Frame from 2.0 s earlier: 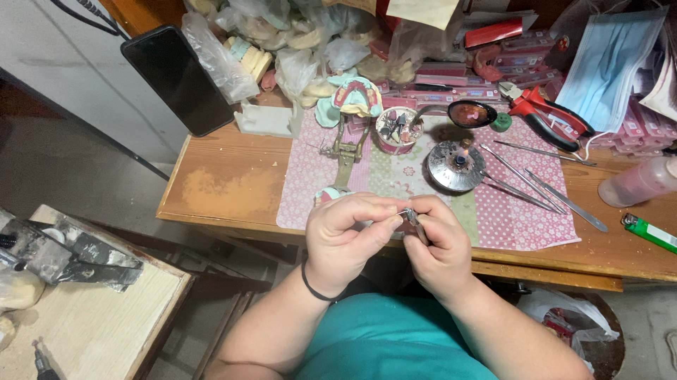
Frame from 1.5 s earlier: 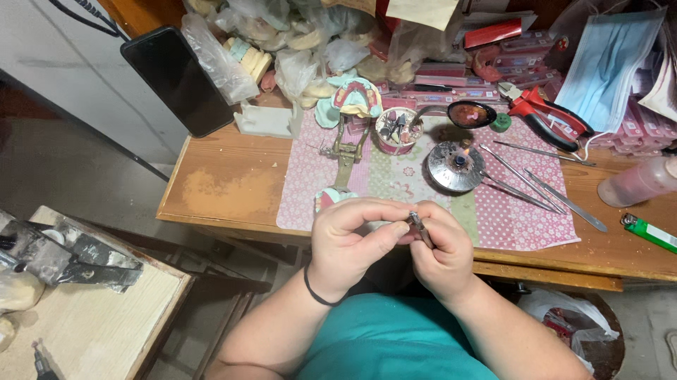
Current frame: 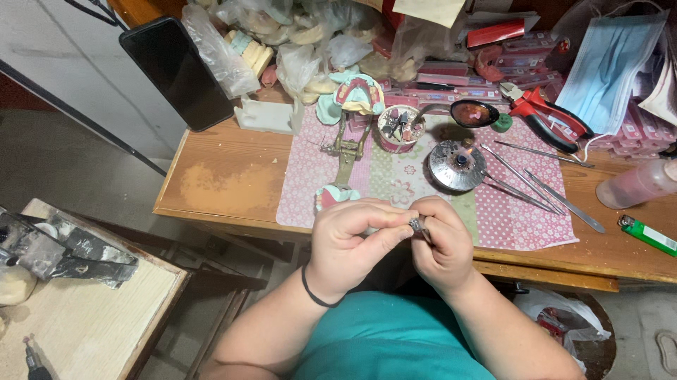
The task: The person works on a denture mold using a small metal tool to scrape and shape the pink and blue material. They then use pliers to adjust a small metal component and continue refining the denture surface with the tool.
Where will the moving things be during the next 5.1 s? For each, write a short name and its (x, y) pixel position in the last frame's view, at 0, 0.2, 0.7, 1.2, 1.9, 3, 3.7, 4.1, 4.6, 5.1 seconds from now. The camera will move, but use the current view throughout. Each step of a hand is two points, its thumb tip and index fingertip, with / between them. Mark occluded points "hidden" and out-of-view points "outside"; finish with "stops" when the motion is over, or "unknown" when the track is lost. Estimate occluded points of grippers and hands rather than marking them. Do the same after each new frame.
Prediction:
steel dental pliers: (420, 229) (420, 230) (416, 222) (438, 195) (405, 223) (402, 223) (405, 220) (401, 223) (406, 249) (405, 230)
small bent wire clasp: (411, 223) (411, 222) (401, 215) (405, 218) (383, 206) (380, 204) (384, 205) (383, 204) (389, 228) (387, 213)
left hand: (412, 228)/(411, 222) (407, 228)/(405, 221) (397, 225)/(396, 216) (403, 223)/(401, 221) (386, 213)/(378, 209) (382, 212)/(376, 209) (389, 223)/(380, 199) (385, 211)/(385, 198) (393, 235)/(389, 225) (388, 214)/(385, 214)
right hand: (414, 216)/(413, 236) (416, 219)/(411, 244) (409, 222)/(415, 235) (409, 221)/(411, 220) (408, 254)/(379, 231) (408, 248)/(382, 237) (410, 240)/(389, 242) (407, 238)/(388, 244) (399, 267)/(390, 284) (408, 249)/(391, 258)

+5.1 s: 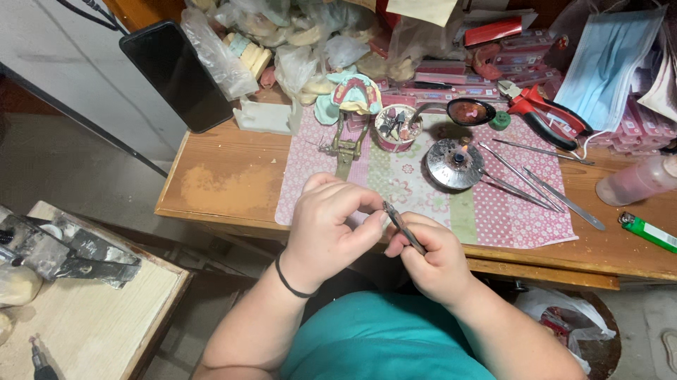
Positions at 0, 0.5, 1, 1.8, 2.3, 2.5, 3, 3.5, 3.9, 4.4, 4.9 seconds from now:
steel dental pliers: (403, 227) (402, 224) (420, 200) (435, 220) (404, 227) (402, 229) (402, 230) (401, 231) (405, 230) stops
small bent wire clasp: (384, 210) (385, 206) (385, 208) (406, 211) (383, 212) (384, 214) (387, 212) (386, 215) (387, 213) (392, 207) (388, 205)
left hand: (385, 210)/(381, 211) (382, 208)/(378, 214) (376, 205)/(380, 203) (399, 215)/(400, 208) (378, 212)/(381, 218) (381, 216)/(381, 223) (383, 217)/(382, 225) (384, 218)/(382, 226) (377, 211)/(387, 221) (387, 211)/(391, 207) (382, 209)/(387, 211)
right hand: (406, 246)/(389, 255) (404, 239)/(386, 246) (404, 224)/(390, 214) (400, 214)/(410, 214) (399, 229)/(385, 227) (399, 230)/(382, 229) (400, 231)/(389, 234) (397, 236)/(385, 243) (406, 236)/(387, 243) (416, 221)/(401, 233) (412, 238)/(395, 246)

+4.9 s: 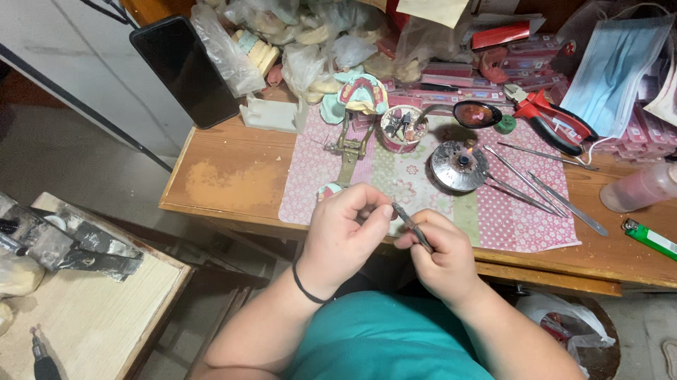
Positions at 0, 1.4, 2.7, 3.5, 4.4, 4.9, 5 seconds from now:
steel dental pliers: (413, 227) (556, 147) (540, 151) stops
small bent wire clasp: (392, 205) (349, 172) (344, 147) stops
slim metal wax spatula: (524, 195) (524, 195) (527, 173) (525, 163) (523, 115) (537, 117) (551, 120)
left hand: (386, 208)/(391, 210) (343, 173)/(344, 172) (338, 147)/(342, 145) stops
right hand: (416, 238)/(398, 246) (560, 174)/(572, 187) (515, 168)/(505, 157) (542, 163)/(526, 157) (535, 117)/(523, 111) (549, 118)/(538, 111) (565, 116)/(555, 115)

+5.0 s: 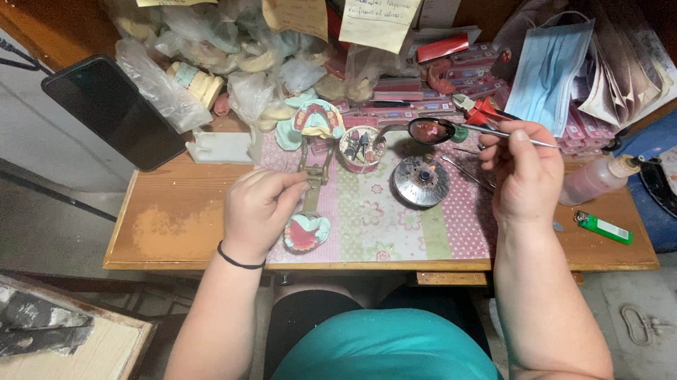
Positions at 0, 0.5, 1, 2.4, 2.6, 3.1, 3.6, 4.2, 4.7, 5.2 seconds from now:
slim metal wax spatula: (505, 135) (496, 138) (488, 178) (373, 256) (490, 181) (498, 162) (360, 261) (359, 273) (356, 268) (461, 185)
right hand: (516, 130)/(506, 128) (510, 131)/(500, 132) (509, 175)/(495, 175) (385, 271)/(372, 259) (495, 170)/(484, 171) (507, 155)/(496, 153) (366, 274)/(353, 260) (365, 290)/(350, 276) (364, 284)/(349, 271) (466, 238)/(465, 191)

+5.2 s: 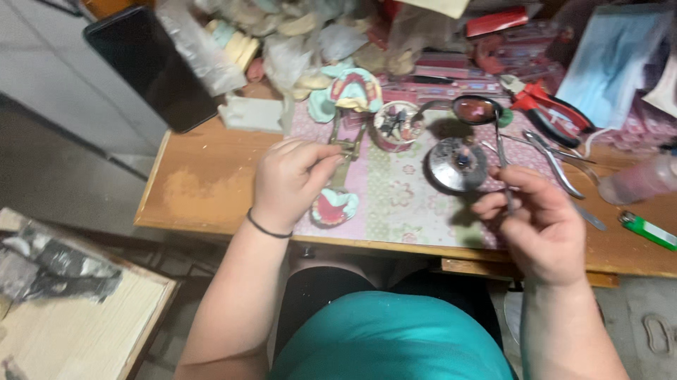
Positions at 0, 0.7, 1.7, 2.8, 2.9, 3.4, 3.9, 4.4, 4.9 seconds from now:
small bent wire clasp: hidden hidden (363, 186) (352, 217) (349, 219) (345, 219) hidden hidden hidden
slim metal wax spatula: (505, 169) (520, 194) stops
left hand: (341, 158)/(338, 155) (362, 176)/(368, 173) (356, 186)/(360, 180) (336, 212)/(329, 203) (345, 232)/(334, 209) (343, 226)/(336, 218) stops
right hand: (503, 226)/(507, 176) (454, 206)/(451, 204) (369, 188)/(367, 187) (365, 220)/(362, 221) (362, 220)/(359, 223) (360, 218)/(362, 222) (359, 213)/(352, 200) stops

